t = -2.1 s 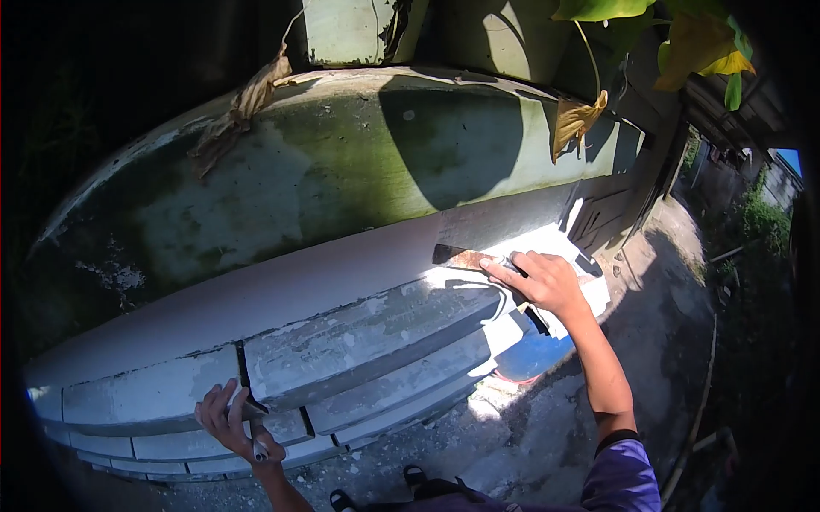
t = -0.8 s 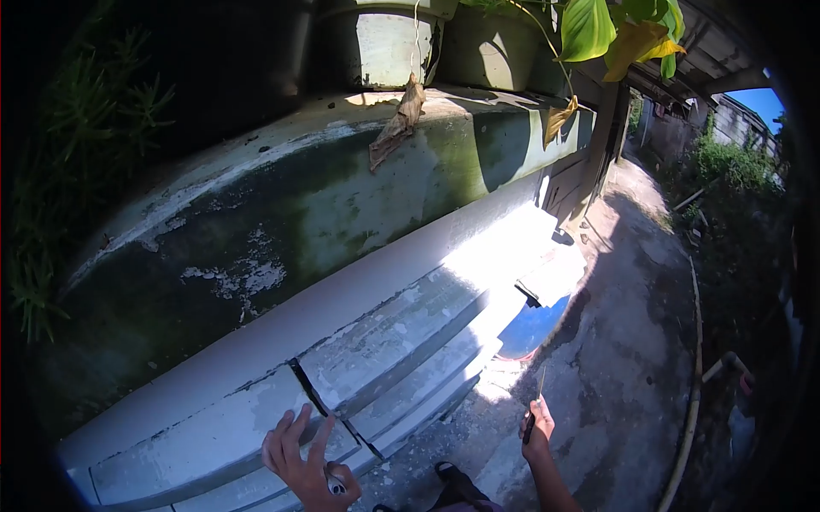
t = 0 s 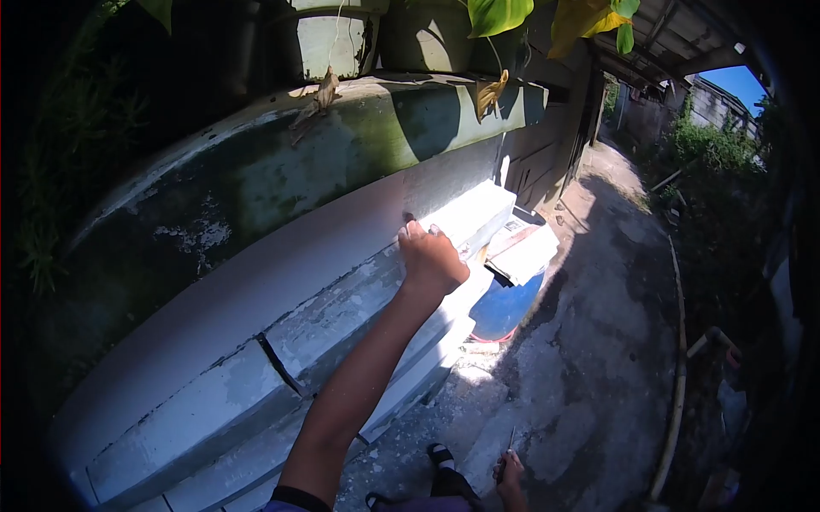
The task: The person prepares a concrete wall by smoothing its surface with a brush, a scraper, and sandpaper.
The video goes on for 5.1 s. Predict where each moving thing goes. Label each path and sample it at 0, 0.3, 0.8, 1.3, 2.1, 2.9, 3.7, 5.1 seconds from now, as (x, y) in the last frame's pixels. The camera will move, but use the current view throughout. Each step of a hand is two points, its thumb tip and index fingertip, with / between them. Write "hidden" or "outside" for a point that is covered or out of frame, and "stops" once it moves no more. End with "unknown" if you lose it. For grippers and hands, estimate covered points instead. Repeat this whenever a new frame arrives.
metal scraper with black handle: (507, 456) (515, 425) (522, 417) (535, 402) (470, 423) (486, 248) (450, 217) (455, 213)
small folded piece of sandpaper: (433, 230) (435, 219) (539, 271) (467, 366) (359, 470) (309, 440) (328, 461) (359, 443)
left hand: (451, 262)/(431, 235) (464, 257)/(427, 216) (545, 278)/(545, 240) (409, 452)/(408, 432) (367, 468)/(364, 458) (322, 429)/(318, 424) (337, 451)/(331, 444) (371, 435)/(364, 426)
right hand: (502, 455)/(505, 449) (510, 427)/(512, 420) (519, 418)/(519, 412) (532, 408)/(532, 398) (481, 445)/(476, 423) (501, 259)/(503, 242) (470, 215)/(471, 203) (469, 215)/(477, 205)

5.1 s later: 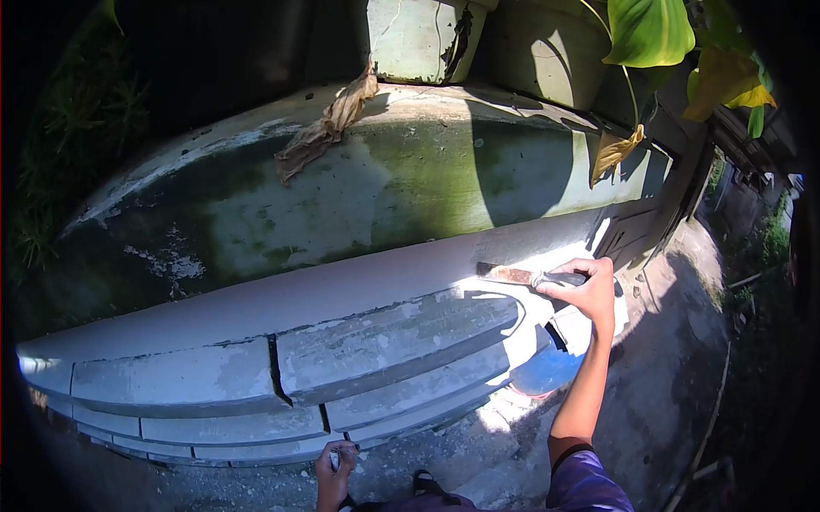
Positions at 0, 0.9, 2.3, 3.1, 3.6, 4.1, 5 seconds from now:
metal scraper with black handle: (530, 278) (535, 262) (558, 224) (485, 483) outside outside outside
small folded piece of sandpaper: (336, 461) (326, 466) (324, 479) (298, 480) (317, 509) (449, 481) (594, 398)
left hand: (351, 459)/(349, 448) (343, 460)/(341, 454) (337, 475)/(335, 467) (315, 481)/(318, 483) (326, 506)/(344, 497) (382, 404)/(392, 347) (581, 403)/(603, 389)
right hand: (545, 286)/(558, 276) (549, 274)/(560, 263) (567, 237)/(582, 233) (471, 494)/(478, 499) outside outside outside

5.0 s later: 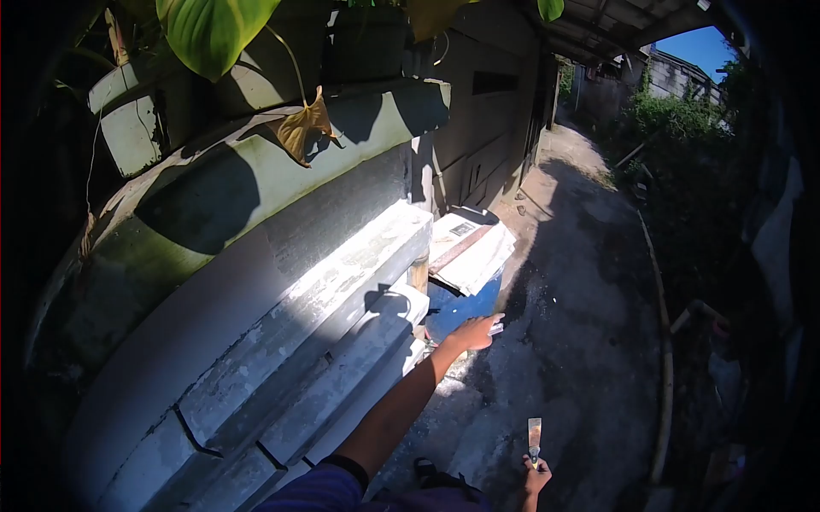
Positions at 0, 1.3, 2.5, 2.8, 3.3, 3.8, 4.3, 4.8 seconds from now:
metal scraper with black handle: (534, 445) (404, 440) (311, 287) (300, 282) (274, 279) (273, 278) (289, 275) (267, 273)
small folded piece of sandpaper: (496, 328) hidden (249, 511) stops
left hand: (485, 338)/(501, 315) outside (254, 508)/(242, 491) (245, 501)/(237, 486) (256, 508)/(242, 491) stops
right hand: (525, 459)/(530, 458) (416, 464)/(422, 454) (325, 266)/(353, 258) (299, 256)/(326, 249) (274, 248)/(290, 230) (273, 250)/(286, 233) (288, 243)/(315, 228) (269, 240)/(284, 225)

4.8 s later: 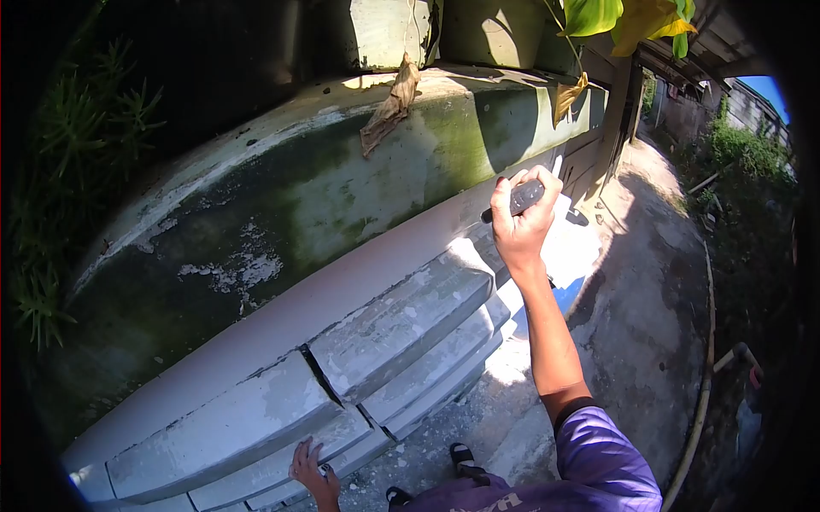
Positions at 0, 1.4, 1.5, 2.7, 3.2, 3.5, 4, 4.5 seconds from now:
metal scraper with black handle: (497, 210) (496, 210) (527, 213) (487, 217) (489, 215) (485, 215) (516, 216) (517, 214)
right hand: (502, 180)/(534, 169) (500, 182)/(529, 172) (534, 186)/(567, 179) (490, 190)/(520, 182) (503, 186)/(542, 180) (482, 188)/(513, 178) (509, 192)/(550, 184) (516, 189)/(557, 184)

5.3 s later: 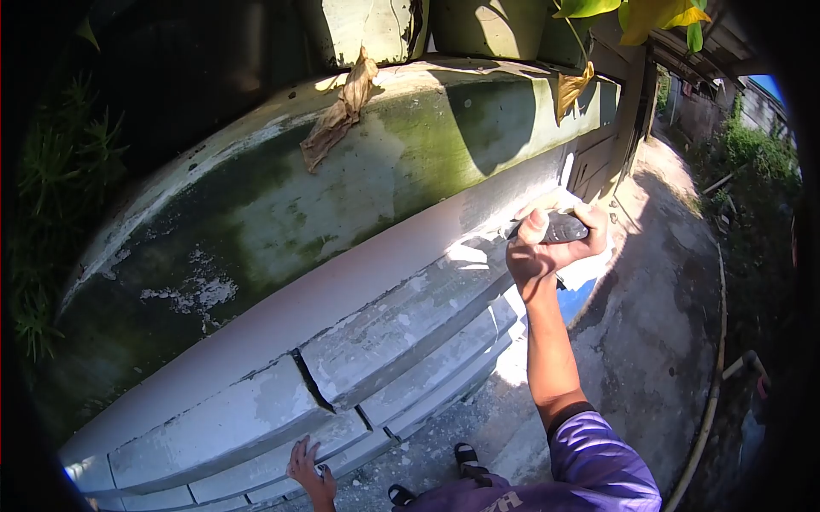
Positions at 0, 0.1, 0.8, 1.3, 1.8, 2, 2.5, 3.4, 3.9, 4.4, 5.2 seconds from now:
metal scraper with black handle: (519, 230) (490, 221) (516, 226) (497, 221) (490, 220) (502, 224) (523, 231) (477, 226) (504, 225) (509, 226) (482, 222)
right hand: (510, 200)/(550, 198) (486, 196)/(526, 194) (502, 204)/(522, 199) (506, 195)/(538, 188) (481, 194)/(516, 189) (499, 199)/(539, 194) (514, 202)/(559, 200) (471, 199)/(506, 194) (485, 206)/(522, 185) (483, 200)/(528, 186) (473, 206)/(511, 177)

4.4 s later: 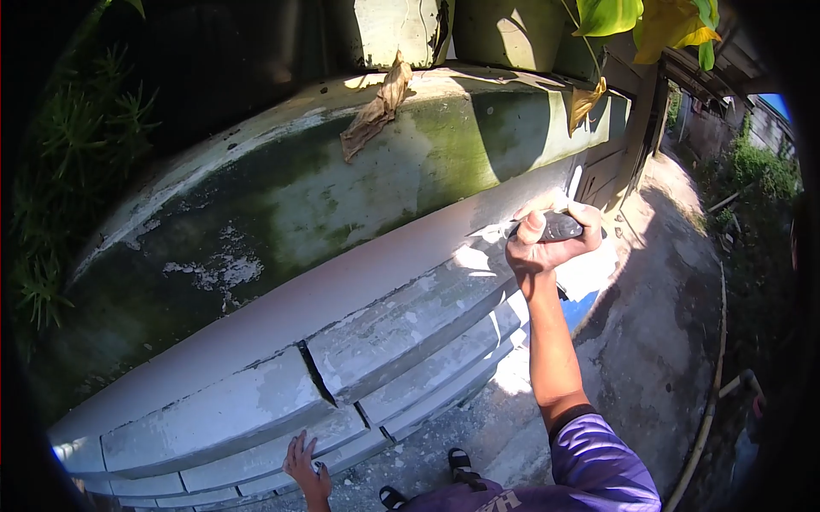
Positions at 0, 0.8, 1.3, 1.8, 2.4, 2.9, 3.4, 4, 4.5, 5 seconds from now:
metal scraper with black handle: (519, 230) (493, 226) (575, 275) (546, 438) (529, 444) (570, 276) (596, 241) (632, 274) (577, 290) (510, 487)
small folded piece of sandpaper: (315, 467) (314, 468) (315, 468) (315, 473) (353, 488) (398, 474) (407, 473) (363, 481) (340, 480) (329, 480)
left hand: (326, 467)/(315, 441) (325, 470)/(314, 444) (322, 471)/(313, 445) (321, 476)/(311, 446) (360, 482)/(362, 471) (406, 474)/(410, 462) (415, 470)/(417, 458) (371, 479)/(378, 468) (351, 475)/(356, 471) (338, 473)/(346, 470)
right hand: (496, 204)/(539, 192) (485, 210)/(523, 184) (586, 264)/(627, 248) (565, 436)/(587, 439) (549, 445)/(545, 442) (598, 280)/(608, 275) (636, 222)/(629, 222) (664, 259)/(666, 256) (604, 291)/(610, 291) (535, 488)/(526, 491)

